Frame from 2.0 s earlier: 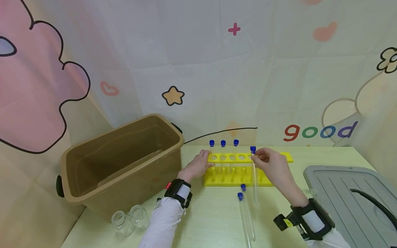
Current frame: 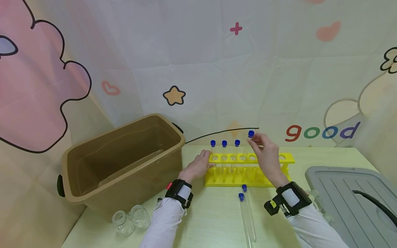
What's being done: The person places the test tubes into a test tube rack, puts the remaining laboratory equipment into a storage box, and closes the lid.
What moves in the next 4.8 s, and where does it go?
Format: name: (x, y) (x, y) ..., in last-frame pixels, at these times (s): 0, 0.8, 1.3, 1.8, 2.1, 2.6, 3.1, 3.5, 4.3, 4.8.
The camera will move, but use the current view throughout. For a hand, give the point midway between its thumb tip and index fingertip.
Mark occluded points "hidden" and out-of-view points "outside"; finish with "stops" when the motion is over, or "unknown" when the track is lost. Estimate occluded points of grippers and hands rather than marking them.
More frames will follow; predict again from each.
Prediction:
clear test tube with blue cap: (246, 152) (243, 159) stops
right hand: (249, 139) (246, 145) (245, 146) (247, 148) (256, 147) (252, 159) (247, 172) (247, 181) (247, 189) (249, 190)

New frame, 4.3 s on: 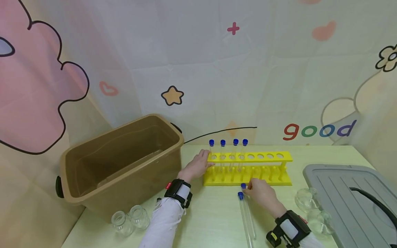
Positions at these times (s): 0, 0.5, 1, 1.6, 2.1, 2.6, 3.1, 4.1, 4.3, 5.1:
clear test tube with blue cap: (250, 211) (253, 212) (256, 212) (257, 206) (256, 193) (258, 171) (260, 154) (258, 141) (257, 142) (252, 155)
right hand: (245, 188) (248, 189) (249, 190) (250, 180) (251, 166) (256, 150) (261, 136) (263, 129) (261, 129) (255, 142)

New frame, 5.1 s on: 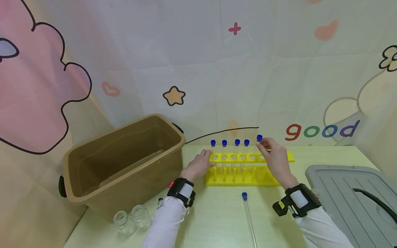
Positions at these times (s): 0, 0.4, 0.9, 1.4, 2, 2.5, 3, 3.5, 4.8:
right hand: (257, 142) (256, 145) (255, 146) (259, 141) (257, 139) (249, 156) (244, 176) (246, 188) (245, 199)

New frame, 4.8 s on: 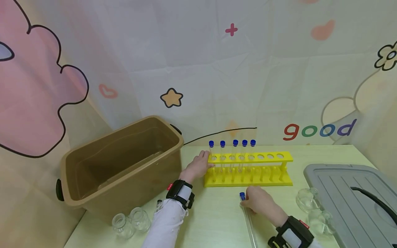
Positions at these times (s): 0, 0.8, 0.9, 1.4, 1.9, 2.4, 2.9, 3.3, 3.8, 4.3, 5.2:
clear test tube with blue cap: (249, 223) (254, 213) (254, 209) (258, 189) (264, 163) (266, 147) (265, 142) (264, 146) (262, 154) (261, 157) (261, 160)
right hand: (244, 200) (245, 186) (246, 183) (255, 163) (263, 144) (266, 133) (267, 131) (267, 134) (265, 141) (264, 145) (265, 150)

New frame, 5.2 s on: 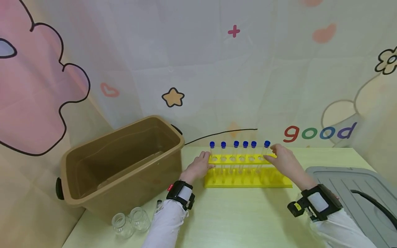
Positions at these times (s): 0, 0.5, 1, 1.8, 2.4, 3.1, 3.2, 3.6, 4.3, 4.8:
clear test tube with blue cap: (242, 161) (242, 161) (243, 159) (250, 155) (256, 153) (258, 152) (257, 152) (258, 150) (275, 145) (289, 143)
clear test tube with blue cap: (251, 161) (251, 161) (251, 160) (259, 155) (264, 153) (267, 149) (267, 149) (267, 146) (285, 144) (300, 142)
clear test tube with blue cap: (261, 161) (261, 161) (261, 158) (268, 153) (273, 151) (275, 149) (275, 149) (275, 145) (293, 141) (307, 140)
yellow test tube rack: (249, 170) (249, 171) (249, 169) (256, 164) (261, 162) (263, 162) (263, 162) (263, 159) (280, 154) (295, 152)
left hand: (215, 157) (215, 157) (215, 157) (220, 155) (225, 154) (227, 154) (227, 154) (227, 153) (220, 152) (187, 147)

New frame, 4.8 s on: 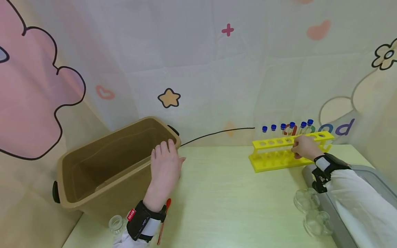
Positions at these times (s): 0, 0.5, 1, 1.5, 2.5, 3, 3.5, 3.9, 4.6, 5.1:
clear test tube with blue cap: (287, 141) (304, 140) (312, 139) stops
clear test tube with blue cap: (297, 140) (314, 139) (323, 138) stops
clear test tube with blue cap: (305, 138) (322, 137) (332, 137) stops
yellow test tube rack: (292, 151) (308, 148) (318, 148) stops
brown plastic storage box: (120, 170) (119, 170) (126, 167) (151, 160) (187, 157) (205, 156) (214, 154) (220, 154) (230, 157) (232, 160)
left hand: (183, 148) (176, 153) (179, 152) (202, 154) (232, 158) (248, 161) (256, 160) (261, 161) (273, 166) (274, 171)
right hand: (290, 149) (305, 147) (311, 145) (312, 144) (311, 143) (311, 143) (316, 141) (290, 136) (273, 143) (279, 144)

